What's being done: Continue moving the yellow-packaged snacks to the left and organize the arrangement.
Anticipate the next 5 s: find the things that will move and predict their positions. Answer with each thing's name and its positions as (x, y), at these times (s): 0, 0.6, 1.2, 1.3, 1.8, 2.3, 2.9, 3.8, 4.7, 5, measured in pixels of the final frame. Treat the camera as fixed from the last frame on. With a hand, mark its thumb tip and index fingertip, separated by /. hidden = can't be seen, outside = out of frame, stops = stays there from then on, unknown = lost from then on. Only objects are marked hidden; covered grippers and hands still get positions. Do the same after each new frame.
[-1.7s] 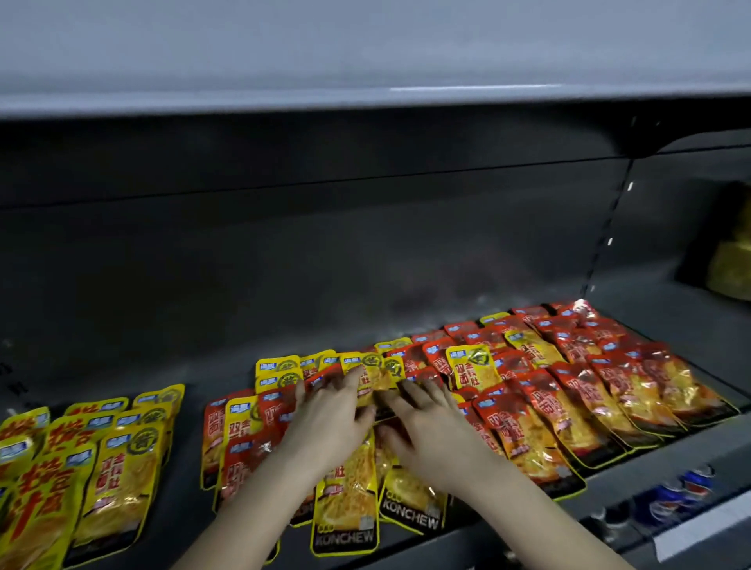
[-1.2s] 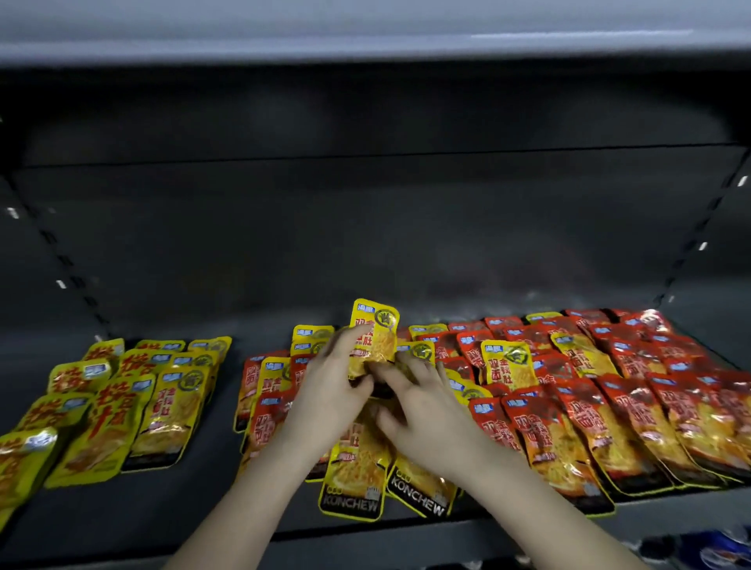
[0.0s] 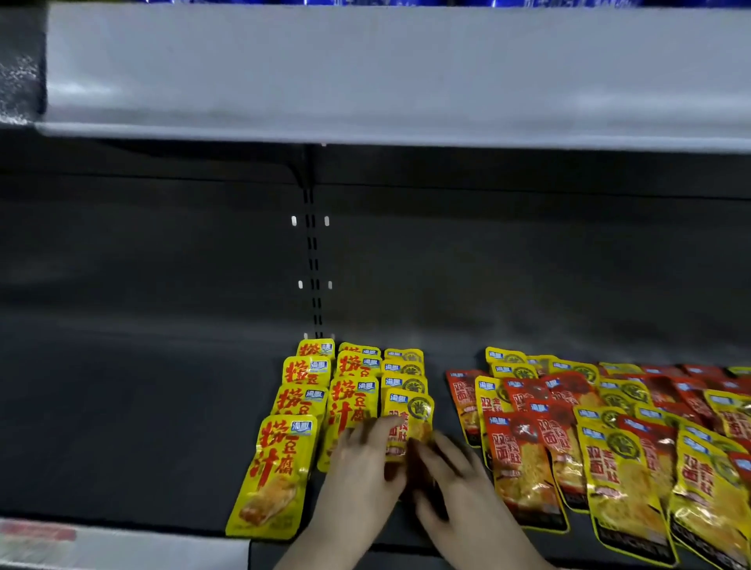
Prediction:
yellow KONCHEW snack packet: (406, 433) (402, 432) (403, 434) (403, 432) (412, 413) stops
yellow KONCHEW snack packet: (625, 491) (625, 491) (625, 491) (625, 491) (625, 491) (637, 489) (586, 464) (404, 474) stops
red KONCHEW snack packet: (524, 470) (524, 470) (524, 470) (524, 470) (524, 470) (524, 470) (524, 470) (524, 470) (510, 481) (536, 480)
left hand: (404, 453)/(408, 402) (406, 454)/(399, 413) (398, 486)/(393, 443) (398, 485)/(395, 440) (523, 471)/(526, 425) (630, 466)/(612, 406) (548, 441)/(568, 392) (386, 451)/(384, 396) (500, 437)/(489, 382) (540, 432)/(479, 397)
right hand: (409, 485)/(407, 423) (422, 474)/(415, 422) (423, 467)/(419, 422) (423, 465)/(418, 427) (556, 450)/(537, 417) (664, 508)/(633, 430) (596, 471)/(590, 408) (408, 475)/(403, 404) (496, 443)/(478, 393) (517, 437)/(494, 392)

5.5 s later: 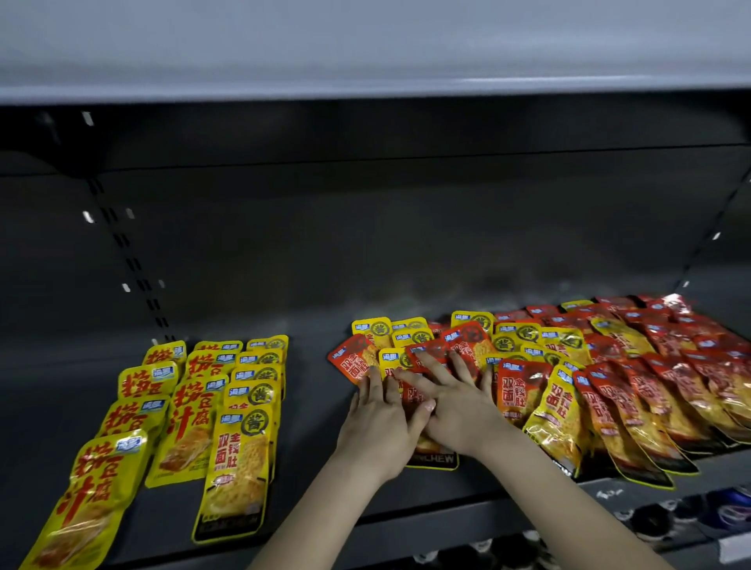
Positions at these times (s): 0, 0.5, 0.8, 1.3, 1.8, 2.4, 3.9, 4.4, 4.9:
yellow KONCHEW snack packet: (559, 421) (559, 421) (559, 421) (561, 426) (476, 364) (318, 407) (317, 387) (310, 355) (308, 343)
yellow KONCHEW snack packet: (393, 361) (393, 361) (393, 361) (393, 361) (393, 361) (393, 361) (393, 361) (393, 361) (407, 374)
red KONCHEW snack packet: hidden (457, 359) (546, 381) (620, 408) hidden hidden hidden hidden hidden
red KONCHEW snack packet: (427, 435) (461, 416) stops
left hand: (426, 400)/(389, 369) (462, 379)/(439, 351) (551, 388)/(543, 357) (567, 380)/(563, 352) (455, 340)/(468, 333) (287, 391)/(293, 377) (302, 427)/(310, 395) (312, 389)/(312, 374) (338, 371)/(342, 345)
right hand: (416, 400)/(393, 362) (461, 383)/(438, 349) (561, 379)/(549, 340) (605, 406)/(591, 356) (545, 347)/(529, 319) (342, 429)/(345, 389) (314, 434)/(310, 396) (312, 409)/(306, 364) (357, 372)/(350, 338)

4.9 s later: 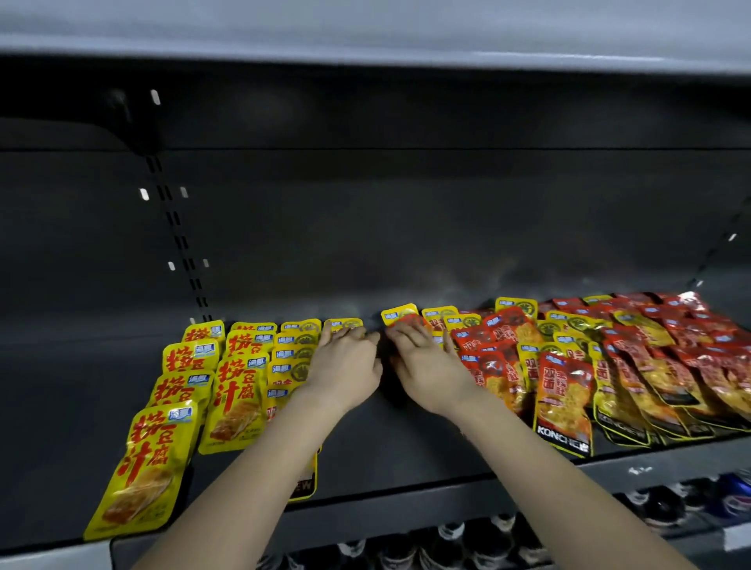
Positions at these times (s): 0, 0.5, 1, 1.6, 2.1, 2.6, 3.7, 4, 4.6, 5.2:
yellow KONCHEW snack packet: (449, 367) (455, 372) (453, 371) (377, 360) (352, 377) (346, 373) (337, 365) (340, 351) (357, 350) (357, 350)
left hand: (377, 353)/(378, 329) (436, 356)/(435, 327) (449, 364)/(431, 339) (359, 354)/(360, 331) (351, 388)/(337, 346) (341, 381)/(338, 354) (336, 377)/(333, 352) (347, 382)/(351, 362) (397, 329)/(378, 304) (392, 309)/(392, 304)
right hand: (395, 355)/(386, 323) (467, 358)/(472, 324) (470, 358)/(470, 326) (392, 360)/(380, 331) (371, 370)/(368, 364) (367, 371)/(364, 362) (360, 374)/(362, 357) (374, 359)/(370, 346) (431, 335)/(430, 306) (428, 358)/(425, 315)

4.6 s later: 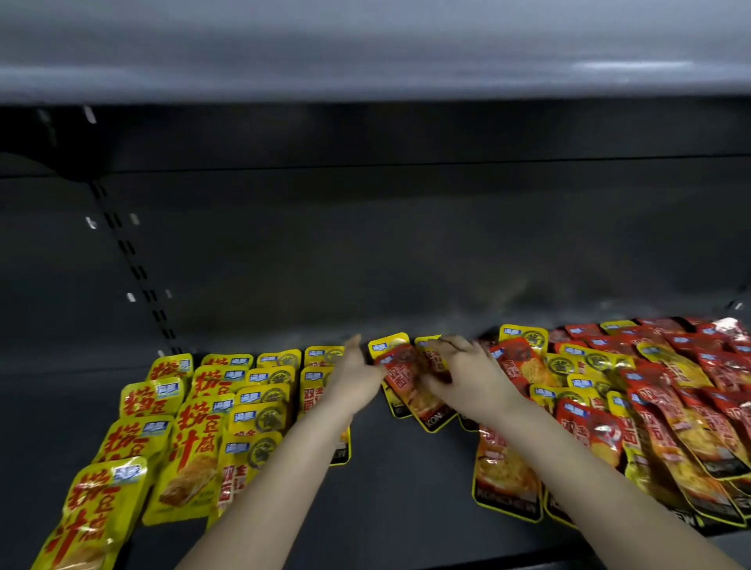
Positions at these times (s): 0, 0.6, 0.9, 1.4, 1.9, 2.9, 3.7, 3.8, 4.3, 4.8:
yellow KONCHEW snack packet: (388, 346) (398, 341) (367, 358) (332, 407) (332, 462) (313, 416) (312, 407) stops
left hand: (383, 365)/(365, 334) (380, 340)/(381, 333) (339, 327)/(341, 321) (307, 360)/(307, 352) (305, 416)/(303, 380) (303, 408)/(303, 365) (392, 379)/(395, 353) (418, 380)/(422, 357) (535, 390)/(535, 367) (606, 403)/(598, 382)
right hand: (422, 372)/(422, 336) (416, 402)/(415, 348) (416, 394)/(421, 340) (349, 399)/(361, 362) (340, 456)/(350, 450) (306, 443)/(334, 392) (419, 423)/(429, 378) (447, 421)/(457, 376) (574, 411)/(575, 372) (632, 444)/(635, 402)

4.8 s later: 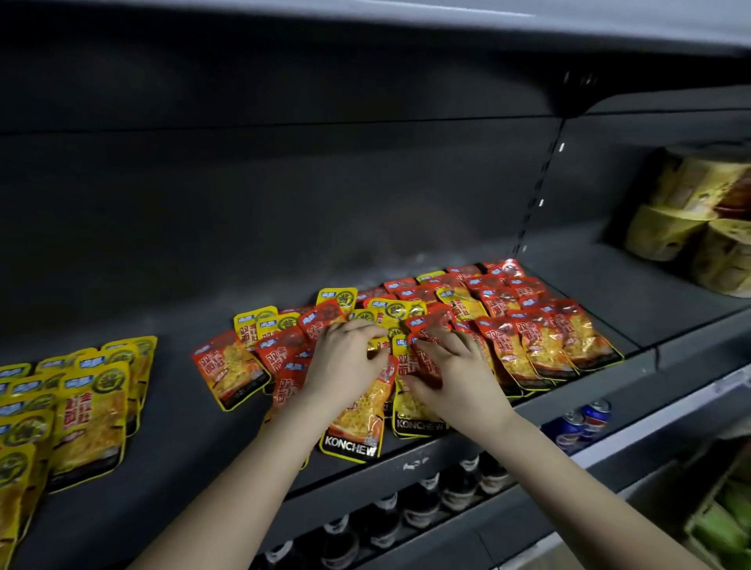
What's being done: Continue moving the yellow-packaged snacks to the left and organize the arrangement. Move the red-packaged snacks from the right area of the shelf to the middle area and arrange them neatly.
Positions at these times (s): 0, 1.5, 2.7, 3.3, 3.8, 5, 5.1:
yellow KONCHEW snack packet: (413, 394) (247, 302) (60, 480) (71, 459) stops
left hand: (387, 344)/(388, 327) (224, 269)/(216, 267) (76, 417)/(75, 398) (168, 359)/(172, 338) (279, 316)/(283, 301) (317, 344)/(313, 314) (317, 336)/(315, 309)
right hand: (403, 374)/(414, 338) (278, 310)/(275, 269) (72, 488)/(103, 424) (194, 405)/(210, 368) (310, 327)/(318, 303) (329, 351)/(342, 315) (347, 341)/(352, 308)

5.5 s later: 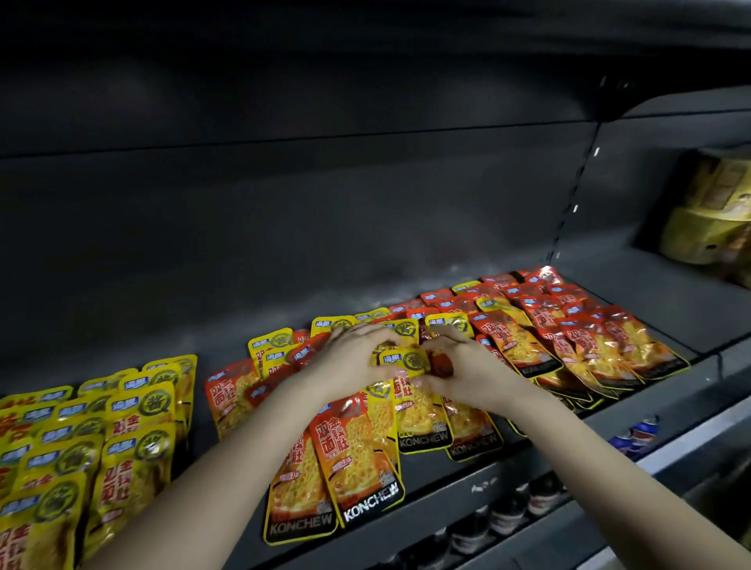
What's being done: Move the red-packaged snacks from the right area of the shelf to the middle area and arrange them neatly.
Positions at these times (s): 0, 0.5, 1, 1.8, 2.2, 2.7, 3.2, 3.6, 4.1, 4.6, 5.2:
yellow KONCHEW snack packet: (417, 400) (422, 402) (425, 350) (104, 459) (116, 543) (129, 543) (140, 558) stops
left hand: (405, 369)/(405, 340) (402, 350)/(397, 346) (394, 300)/(397, 299) (87, 403)/(84, 393) (96, 471)/(101, 461) (95, 467)/(101, 454) (183, 412)/(192, 391) (275, 405)/(263, 357) (311, 409)/(310, 351) (326, 400)/(334, 359) (285, 470)/(280, 399)
right hand: (410, 382)/(416, 341) (414, 372)/(415, 332) (428, 327)/(431, 292) (143, 410)/(140, 353) (141, 493)/(142, 437) (144, 511)/(149, 443) (226, 460)/(226, 415) (305, 398)/(308, 358) (342, 413)/(340, 367) (351, 422)/(348, 388) (357, 455)/(355, 398)

